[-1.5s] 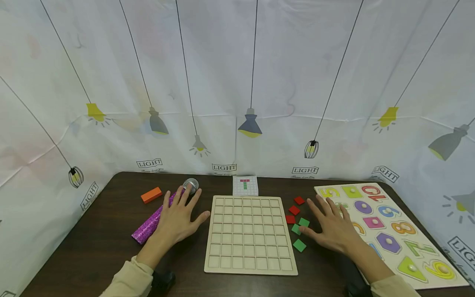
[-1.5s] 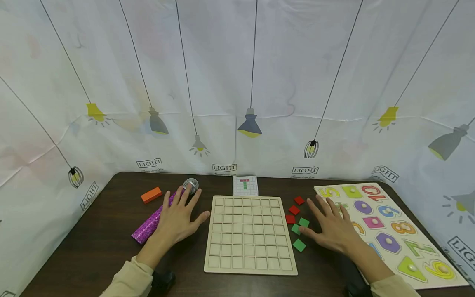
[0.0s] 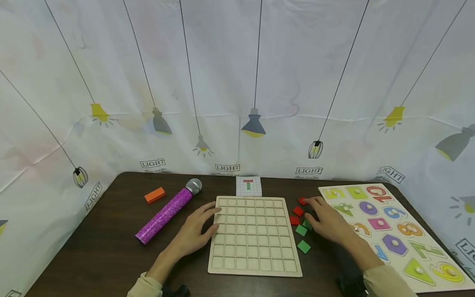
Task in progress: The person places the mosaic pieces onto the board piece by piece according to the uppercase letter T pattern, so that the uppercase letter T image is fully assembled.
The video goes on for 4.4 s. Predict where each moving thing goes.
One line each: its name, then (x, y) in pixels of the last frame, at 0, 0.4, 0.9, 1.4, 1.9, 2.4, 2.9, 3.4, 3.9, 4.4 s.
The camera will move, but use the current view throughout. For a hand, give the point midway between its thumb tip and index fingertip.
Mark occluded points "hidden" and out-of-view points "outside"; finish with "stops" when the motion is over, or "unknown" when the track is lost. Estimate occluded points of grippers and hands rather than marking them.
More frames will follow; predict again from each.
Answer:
red square tile: (303, 200) (303, 200) (303, 201) (304, 201) (291, 197) (261, 200) (245, 206) (242, 209) stops
left hand: (228, 214) (231, 224) stops
right hand: (310, 205) (309, 202) (309, 199) (311, 198) (300, 194) (271, 198) (255, 202) (252, 205) stops

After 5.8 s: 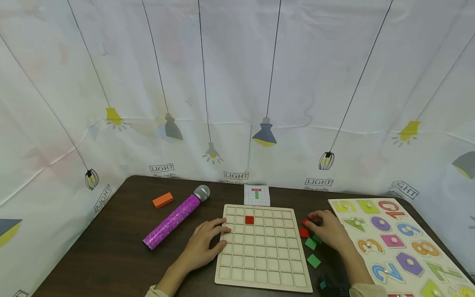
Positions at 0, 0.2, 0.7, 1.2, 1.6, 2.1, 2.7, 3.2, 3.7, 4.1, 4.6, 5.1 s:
red square tile: (306, 222) (306, 222) (308, 221) (299, 215) (291, 214) (276, 216) (264, 218) (258, 218) stops
right hand: (313, 219) (313, 218) (315, 213) (307, 208) (299, 209) (286, 211) (274, 213) (269, 213) (269, 215) (270, 215) (288, 215) (309, 223)

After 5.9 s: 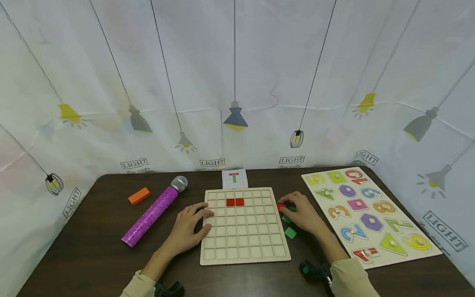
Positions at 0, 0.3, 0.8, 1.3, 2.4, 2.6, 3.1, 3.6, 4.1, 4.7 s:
red square tile: (281, 207) (282, 205) (280, 203) (268, 200) (254, 199) (252, 200) (249, 202) stops
right hand: (287, 204) (287, 203) (286, 197) (276, 196) (263, 194) (261, 195) (258, 196) (257, 197) (265, 193) (285, 200)

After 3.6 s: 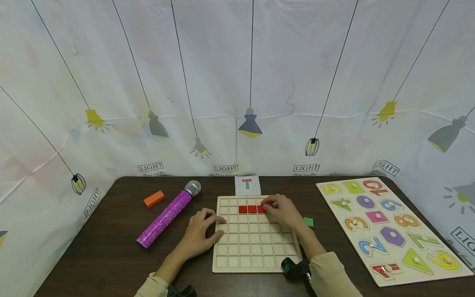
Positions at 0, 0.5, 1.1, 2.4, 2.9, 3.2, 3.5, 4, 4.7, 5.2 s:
green square tile: (309, 222) hidden hidden (308, 221) (308, 220) (305, 216) (299, 214) (287, 213) (270, 213) (262, 214)
right hand: (270, 203) (279, 200) (299, 208) (312, 218) (313, 214) (311, 211) (307, 209) (295, 207) (279, 208) (271, 209)

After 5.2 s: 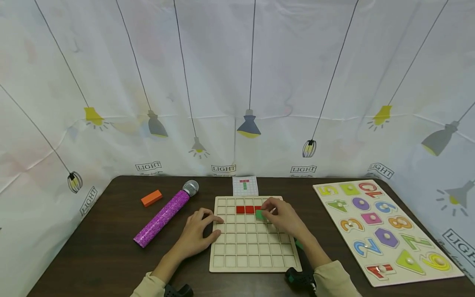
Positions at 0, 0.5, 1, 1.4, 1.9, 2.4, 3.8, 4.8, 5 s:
green square tile: (260, 214) (255, 215) (252, 217) stops
right hand: (269, 210) (265, 210) (261, 211) (260, 213) (259, 214) (260, 213) (299, 226) (304, 237) (303, 240)

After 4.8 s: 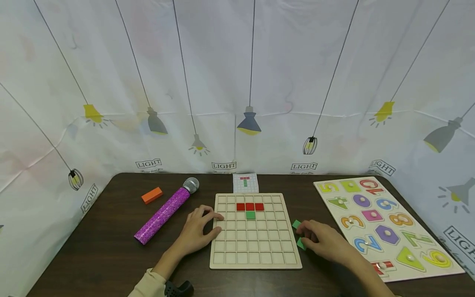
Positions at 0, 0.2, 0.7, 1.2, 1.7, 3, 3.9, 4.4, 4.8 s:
green square tile: (301, 243) (302, 242) (302, 237) (292, 228) (281, 225) (255, 222) (252, 223) stops
right hand: (304, 234) (304, 237) (306, 230) (299, 220) (288, 217) (264, 216) stops

